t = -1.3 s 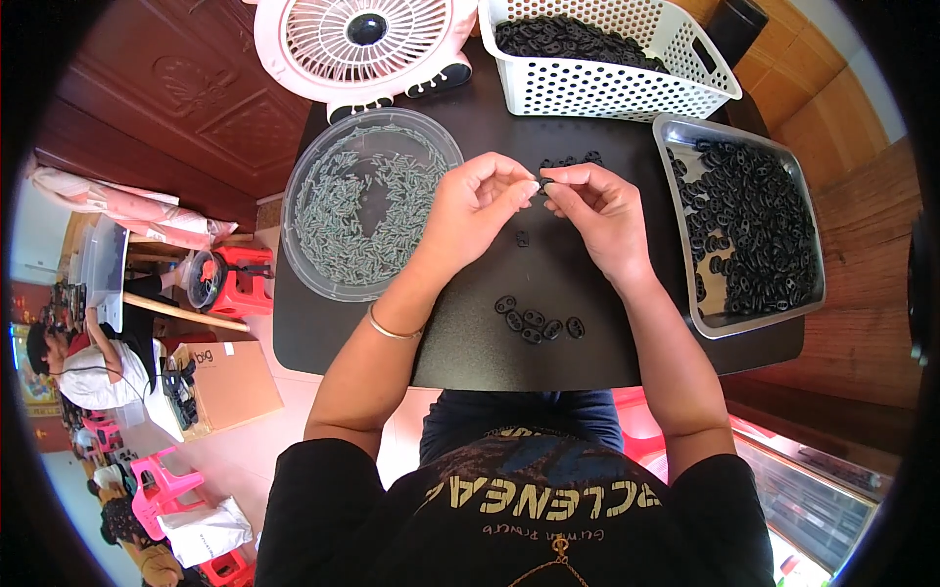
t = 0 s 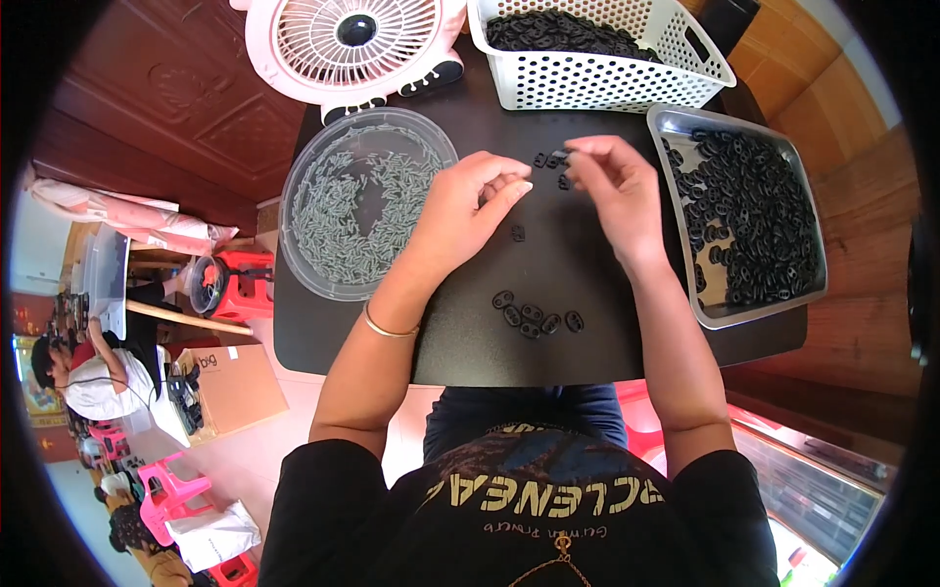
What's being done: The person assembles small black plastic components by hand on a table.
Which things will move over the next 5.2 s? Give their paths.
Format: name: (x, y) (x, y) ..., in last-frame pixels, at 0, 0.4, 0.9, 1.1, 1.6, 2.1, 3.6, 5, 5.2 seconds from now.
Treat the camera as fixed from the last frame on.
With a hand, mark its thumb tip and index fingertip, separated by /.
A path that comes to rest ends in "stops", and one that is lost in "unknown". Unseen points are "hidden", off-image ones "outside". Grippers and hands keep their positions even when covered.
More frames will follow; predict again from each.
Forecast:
black oval plastic shell: (502, 299) (502, 299) (503, 284) (509, 255) (523, 173) (519, 173) (528, 177) stops
small black plastic insert with spring: (568, 154) (596, 134) (576, 144) (558, 158) (545, 172) (540, 178) stops
left hand: (525, 187)/(525, 172) (544, 223)/(554, 194) (499, 289)/(509, 272) (525, 241)/(526, 230) (518, 171)/(524, 157) (514, 172)/(514, 161) (525, 182)/(523, 167) stops
right hand: (579, 158)/(573, 148) (607, 137)/(604, 129) (587, 148)/(584, 141) (571, 161)/(569, 156) (560, 171)/(557, 166) (553, 179)/(551, 171) (550, 178)/(551, 173) stops

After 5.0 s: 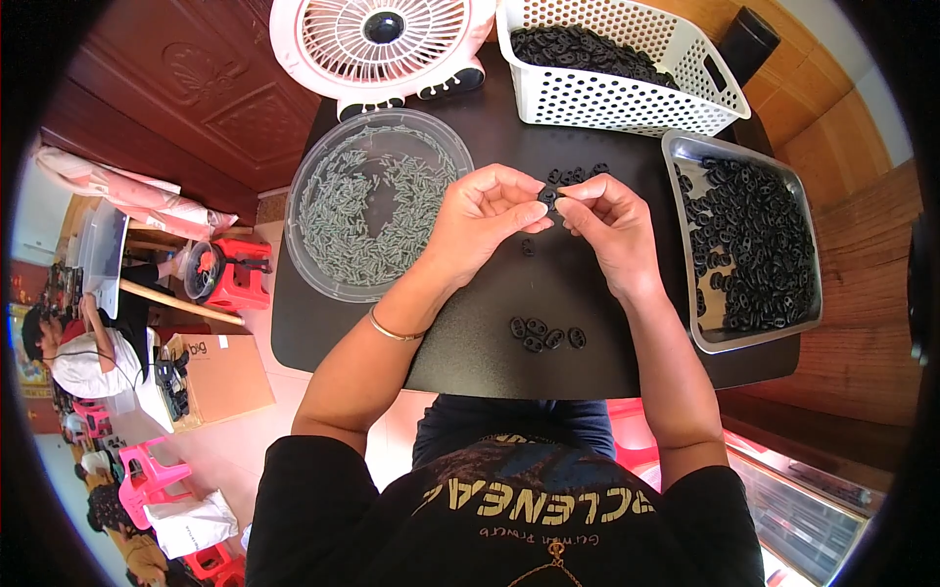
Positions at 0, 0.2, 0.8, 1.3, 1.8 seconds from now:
black oval plastic shell: (548, 195) (549, 195) (547, 197) (547, 204) (546, 223)
right hand: (566, 201)/(569, 196) (567, 201)/(570, 196) (564, 202)/(568, 199) (550, 221)/(551, 184) (548, 234)/(547, 206)

